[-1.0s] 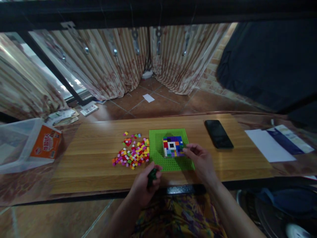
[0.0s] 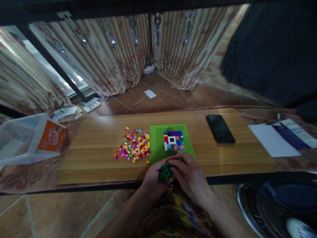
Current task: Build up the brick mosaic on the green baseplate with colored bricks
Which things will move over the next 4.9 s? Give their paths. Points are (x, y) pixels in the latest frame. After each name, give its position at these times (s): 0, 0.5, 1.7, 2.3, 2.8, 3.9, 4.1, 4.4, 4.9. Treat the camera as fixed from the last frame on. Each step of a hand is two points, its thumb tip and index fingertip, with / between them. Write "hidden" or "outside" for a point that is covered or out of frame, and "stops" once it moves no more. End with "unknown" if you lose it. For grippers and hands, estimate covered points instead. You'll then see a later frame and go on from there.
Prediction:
left hand: (167, 161)/(173, 159) (173, 165)/(177, 162) (173, 163)/(178, 165) (167, 160)/(176, 158) (168, 160)/(176, 159) (167, 162)/(177, 165) stops
right hand: (175, 168)/(168, 163) (177, 166)/(171, 165) (183, 141)/(185, 140) (179, 169)/(174, 166) (181, 164)/(178, 163) (174, 146)/(174, 142) (176, 145)/(175, 141) (175, 143)/(175, 143) (174, 142)/(174, 143)

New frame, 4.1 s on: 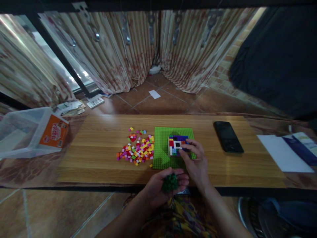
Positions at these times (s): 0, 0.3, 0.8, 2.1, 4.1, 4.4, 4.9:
handful of dark green bricks: (170, 182) (170, 182) (170, 181) (170, 182) (151, 172) stops
left hand: (172, 168)/(183, 172) (172, 168)/(183, 172) (172, 167)/(183, 171) (174, 167)/(177, 176) (155, 158)/(158, 167) (154, 158)/(157, 167) (150, 154)/(158, 167)
right hand: (182, 150)/(181, 147) (181, 149)/(181, 149) (181, 148)/(180, 148) (194, 163)/(190, 157) unknown

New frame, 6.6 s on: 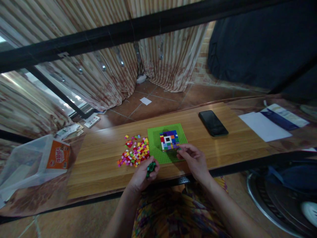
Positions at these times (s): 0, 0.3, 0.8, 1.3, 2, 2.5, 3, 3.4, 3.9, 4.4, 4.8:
handful of dark green bricks: (151, 169) (151, 169) (150, 170) (150, 169) (151, 170) (151, 171) (149, 171) (152, 175) (155, 173) (164, 181) (176, 197)
left hand: (154, 157)/(157, 165) (154, 158)/(156, 166) (153, 158)/(156, 166) (153, 158)/(156, 165) (152, 158)/(156, 166) (152, 160)/(156, 166) (151, 160)/(154, 165) (151, 164)/(154, 162) (152, 162)/(157, 158) (161, 168)/(165, 167) (177, 182)/(183, 185)
right hand: (180, 151)/(179, 148) (181, 152)/(177, 148) (175, 145)/(173, 143) (173, 144)/(172, 141) (172, 143)/(172, 142) (167, 153)/(165, 131) (175, 154)/(166, 135) (168, 161)/(162, 151) (161, 185)/(156, 181) (174, 171)/(172, 167) (183, 151)/(180, 148)

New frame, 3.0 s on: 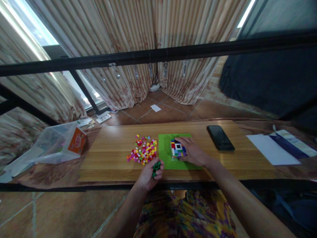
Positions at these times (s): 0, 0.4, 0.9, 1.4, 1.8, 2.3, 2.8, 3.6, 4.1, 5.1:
handful of dark green bricks: (156, 169) (158, 172) (162, 171) (169, 179) (178, 197) (176, 197) (177, 197) (175, 192) stops
left hand: (159, 159)/(161, 163) (159, 162)/(162, 160) (161, 160)/(165, 157) (167, 168)/(172, 167) (180, 184)/(186, 187) (180, 186)/(185, 188) (180, 186)/(186, 188) (175, 178)/(182, 180) (174, 177)/(177, 180) (177, 181)/(183, 185)
right hand: (180, 159)/(175, 139) (176, 160)/(172, 151) (167, 181)/(163, 176) (180, 170)/(179, 167) (190, 156)/(187, 153) (184, 153)/(184, 151) (184, 153)/(184, 149) (183, 164)/(180, 161) (179, 185)/(173, 181) (185, 152)/(185, 149)

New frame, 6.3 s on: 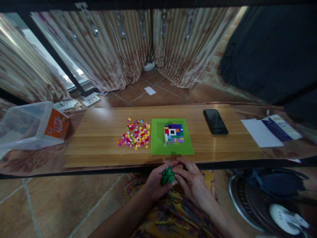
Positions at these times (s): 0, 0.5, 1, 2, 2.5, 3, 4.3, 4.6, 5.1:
left hand: (170, 165)/(177, 161) (170, 165)/(177, 166) (169, 166)/(176, 167) (170, 167)/(177, 169) (170, 166)/(178, 168) (172, 167)/(177, 168) (172, 168)/(178, 168) stops
right hand: (177, 175)/(172, 172) (188, 153)/(185, 151) (183, 137)/(179, 136) (182, 132)/(182, 129) (185, 132)/(184, 129) (178, 173)/(172, 168) (186, 139)/(185, 136) (186, 137)/(184, 135) (184, 137)/(184, 136)

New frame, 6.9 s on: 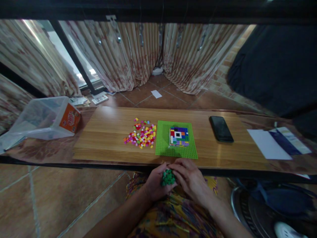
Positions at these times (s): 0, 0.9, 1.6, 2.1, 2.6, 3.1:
left hand: (168, 163)/(173, 166) (172, 169)/(177, 169) (173, 171)/(179, 172) (173, 172)/(179, 174) (171, 169)/(178, 171) (165, 165)/(174, 165)
right hand: (175, 172)/(168, 168) (179, 166)/(176, 165) (181, 142)/(179, 140) (179, 141)/(179, 139) (178, 141)/(179, 139) (178, 176)/(173, 173)

